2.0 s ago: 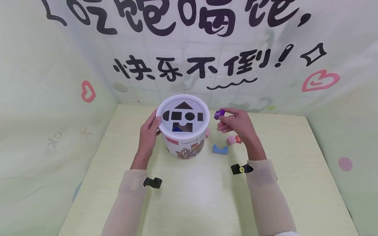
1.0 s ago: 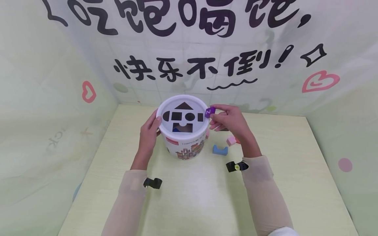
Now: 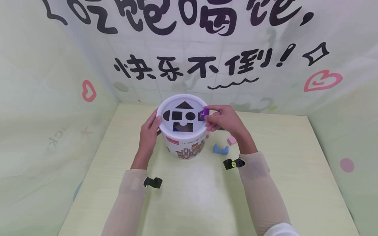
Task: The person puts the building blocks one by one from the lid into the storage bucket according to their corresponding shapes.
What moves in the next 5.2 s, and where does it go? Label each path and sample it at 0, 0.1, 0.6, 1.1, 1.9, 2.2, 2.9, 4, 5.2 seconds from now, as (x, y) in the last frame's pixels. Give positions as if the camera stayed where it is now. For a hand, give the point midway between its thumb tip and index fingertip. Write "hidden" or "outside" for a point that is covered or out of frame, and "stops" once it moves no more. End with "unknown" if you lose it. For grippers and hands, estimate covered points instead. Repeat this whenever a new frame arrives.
right hand: (199, 114) (198, 114) (198, 114) (200, 113) (213, 113) (219, 116) (231, 121) (234, 132) (233, 139)

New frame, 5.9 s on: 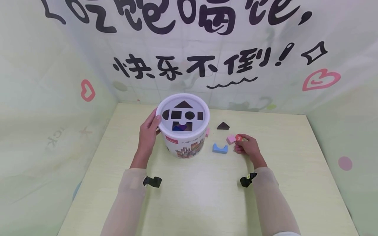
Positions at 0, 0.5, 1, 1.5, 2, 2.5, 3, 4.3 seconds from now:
red square block: (239, 138) (239, 138) (240, 136) (240, 131) (240, 125) (238, 121) (236, 118) (218, 111)
right hand: (232, 138) (232, 138) (234, 136) (234, 130) (234, 125) (232, 121) (229, 119) (210, 112)

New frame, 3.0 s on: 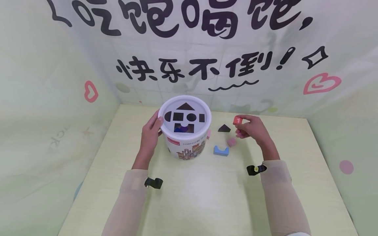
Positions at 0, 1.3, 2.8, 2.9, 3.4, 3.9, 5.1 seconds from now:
red square block: (237, 121) (219, 113) (193, 110) (191, 110) (184, 111) (179, 112) (177, 115)
right hand: (230, 121) (212, 114) (185, 112) (183, 113) (177, 114) (171, 114) (170, 116)

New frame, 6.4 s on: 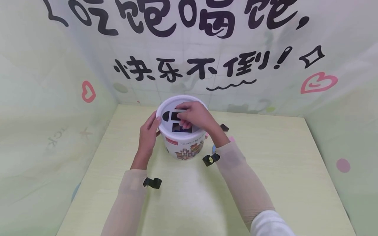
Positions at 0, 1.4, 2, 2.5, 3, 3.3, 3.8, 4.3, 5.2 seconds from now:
right hand: (171, 113) (193, 112) (205, 113) (216, 117) (221, 122) (223, 126) (225, 131) (225, 134) (225, 139)

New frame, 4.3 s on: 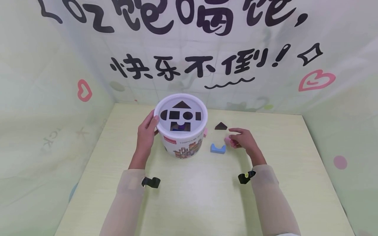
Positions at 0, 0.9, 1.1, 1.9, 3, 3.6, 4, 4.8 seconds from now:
pink cube block: (228, 140) (229, 140) (228, 140) (229, 139) (229, 135) (229, 126) (228, 123) (226, 116)
right hand: (224, 133) (223, 138) (223, 138) (221, 140) (223, 136) (222, 127) (221, 122) (218, 117)

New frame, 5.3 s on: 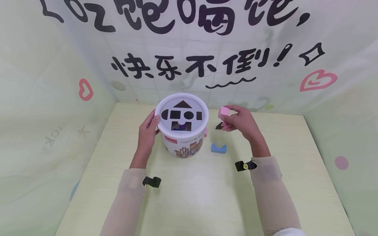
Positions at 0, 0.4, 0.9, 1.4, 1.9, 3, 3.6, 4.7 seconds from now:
pink cube block: (224, 113) (219, 110) (210, 109) (203, 110) (196, 108) (176, 110) (174, 111) hidden
right hand: (215, 113) (209, 110) (201, 110) (194, 112) (186, 111) (168, 112) stops

